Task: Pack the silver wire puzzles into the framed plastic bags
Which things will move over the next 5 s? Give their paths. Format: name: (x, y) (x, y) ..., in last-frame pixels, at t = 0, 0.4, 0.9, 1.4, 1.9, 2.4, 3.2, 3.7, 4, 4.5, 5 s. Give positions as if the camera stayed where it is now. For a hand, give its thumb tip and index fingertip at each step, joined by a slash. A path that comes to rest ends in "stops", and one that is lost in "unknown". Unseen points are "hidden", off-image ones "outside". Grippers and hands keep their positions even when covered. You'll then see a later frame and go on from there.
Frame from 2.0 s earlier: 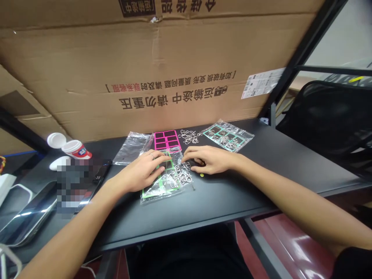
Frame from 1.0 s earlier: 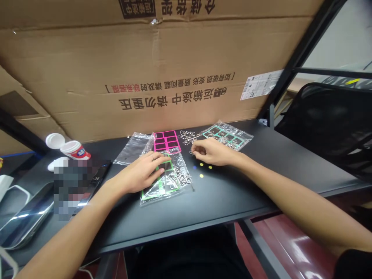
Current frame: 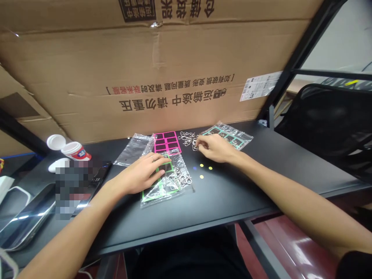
silver wire puzzle: hidden hidden hidden hidden (184, 162) (184, 163) (185, 161) (192, 146) hidden hidden hidden
left hand: (164, 171)/(172, 164) (164, 172)/(172, 163) (164, 171)/(172, 163) (165, 171)/(172, 162) (165, 171)/(171, 162) (164, 171)/(171, 162) (165, 172)/(171, 162) (165, 172)/(171, 163) (165, 172)/(171, 163) (169, 178)/(172, 158) (169, 190)/(170, 155)
right hand: (202, 147)/(198, 149) (202, 151)/(192, 148) (191, 171)/(182, 172) (188, 174)/(183, 173) (187, 164)/(182, 163) (189, 166)/(185, 168) (190, 162)/(186, 163) (195, 150)/(193, 144) (193, 154)/(191, 154) (194, 156)/(192, 160) (195, 166)/(186, 169)

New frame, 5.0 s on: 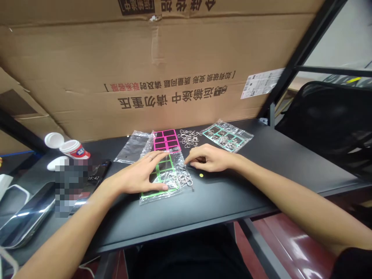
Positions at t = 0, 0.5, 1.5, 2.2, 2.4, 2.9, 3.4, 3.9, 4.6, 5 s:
silver wire puzzle: (187, 163) (189, 155) (189, 161) hidden hidden hidden hidden hidden hidden hidden
silver wire puzzle: hidden hidden hidden (183, 176) (183, 171) (186, 159) (195, 143) hidden hidden hidden
silver wire puzzle: hidden hidden hidden hidden hidden hidden hidden (185, 177) (186, 174) (187, 165)
left hand: (168, 189)/(170, 153) (165, 199)/(170, 154) unknown
right hand: (195, 165)/(185, 167) (195, 155)/(189, 158) (197, 160)/(191, 163) (186, 179)/(184, 179) (185, 175)/(186, 175) (187, 162)/(189, 163) (196, 144)/(196, 145) (190, 180)/(186, 176) (189, 177)/(187, 173) (189, 164)/(187, 162)

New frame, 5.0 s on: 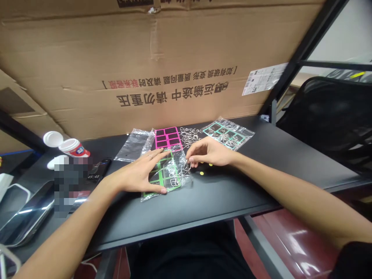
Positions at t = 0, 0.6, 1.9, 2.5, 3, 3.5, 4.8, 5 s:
silver wire puzzle: (188, 164) (190, 147) hidden hidden hidden hidden hidden hidden
silver wire puzzle: hidden (188, 172) (189, 171) (185, 144) hidden hidden hidden hidden
silver wire puzzle: hidden hidden hidden hidden (175, 173) (188, 169) hidden hidden
right hand: (189, 163)/(187, 160) (192, 150)/(189, 149) (194, 174)/(193, 176) (193, 154)/(183, 147) (192, 177)/(178, 177) (191, 171)/(196, 175) (187, 173)/(176, 172) (185, 177)/(176, 175)

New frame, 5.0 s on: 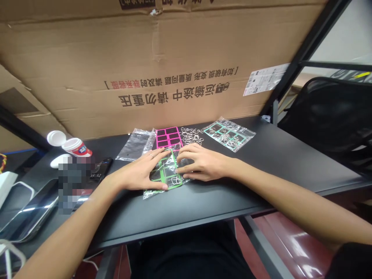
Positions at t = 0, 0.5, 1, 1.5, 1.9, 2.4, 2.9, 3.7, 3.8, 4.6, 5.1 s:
green frame card with black panels: (163, 170) (163, 170) (163, 170) (163, 170) (163, 170) (163, 170) (163, 170) (164, 171) (164, 169) (169, 142) (170, 144)
clear plastic bag: (168, 170) (168, 170) (168, 170) (168, 170) (168, 170) (168, 170) (168, 170) (169, 170) (170, 168) (172, 138) (174, 140)
silver wire puzzle: (176, 180) (180, 179) (180, 178) (191, 165) (191, 166) (190, 160) (191, 145) (191, 146) (190, 146) hidden hidden
right hand: (186, 177)/(177, 175) (188, 181)/(180, 180) (190, 178)/(180, 181) (196, 164)/(194, 169) (192, 170)/(197, 168) (193, 161)/(190, 161) (198, 146)/(190, 144) (196, 148)/(191, 149) (194, 147)/(191, 146) (196, 138)/(191, 137) (186, 155)/(192, 160)

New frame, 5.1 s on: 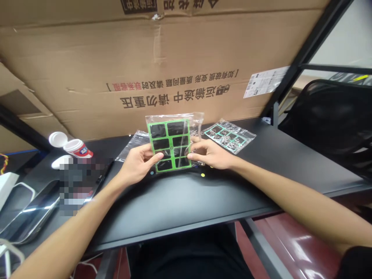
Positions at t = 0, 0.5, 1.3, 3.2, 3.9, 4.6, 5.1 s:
green frame card with black panels: (170, 146) (184, 123) (178, 142) (169, 141) stops
clear plastic bag: (174, 142) (139, 136) (141, 146) (133, 147) stops
plastic bag with teal frame and wire puzzles: (230, 136) (230, 136) (230, 136) (227, 138) (211, 159) (183, 185) (171, 186)
left hand: (166, 155)/(166, 151) (127, 139)/(119, 123) (153, 161)/(149, 144) (158, 161)/(163, 152) (158, 163)/(163, 149) (166, 171)/(173, 165) (160, 163)/(171, 161)
right hand: (186, 157)/(192, 162) (196, 134)/(201, 139) (190, 141)/(190, 137) (229, 135)/(233, 135) (216, 141)/(219, 140) (194, 180)/(201, 175) (190, 194)/(172, 180)

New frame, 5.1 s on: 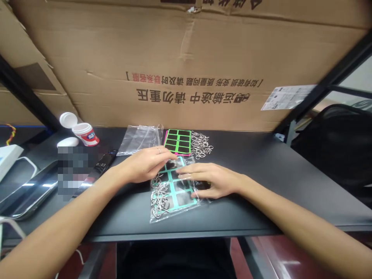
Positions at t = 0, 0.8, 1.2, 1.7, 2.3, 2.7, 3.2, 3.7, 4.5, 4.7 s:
silver wire puzzle: hidden hidden hidden hidden (184, 177) (189, 173) (196, 168) (193, 166) stops
left hand: (167, 161)/(179, 161) (168, 152)/(174, 147) (170, 161)/(178, 154) (169, 161)/(178, 154) (166, 158)/(177, 154) (167, 159)/(178, 154) (165, 156)/(178, 153) stops
right hand: (194, 199)/(177, 181) (193, 201)/(182, 155) (196, 181)/(193, 179) (206, 156)/(208, 162) (197, 183)/(187, 181) (194, 191)/(192, 179) (200, 179)/(198, 172) (205, 173)/(194, 170) (192, 172)/(195, 169) (197, 170)/(193, 168)

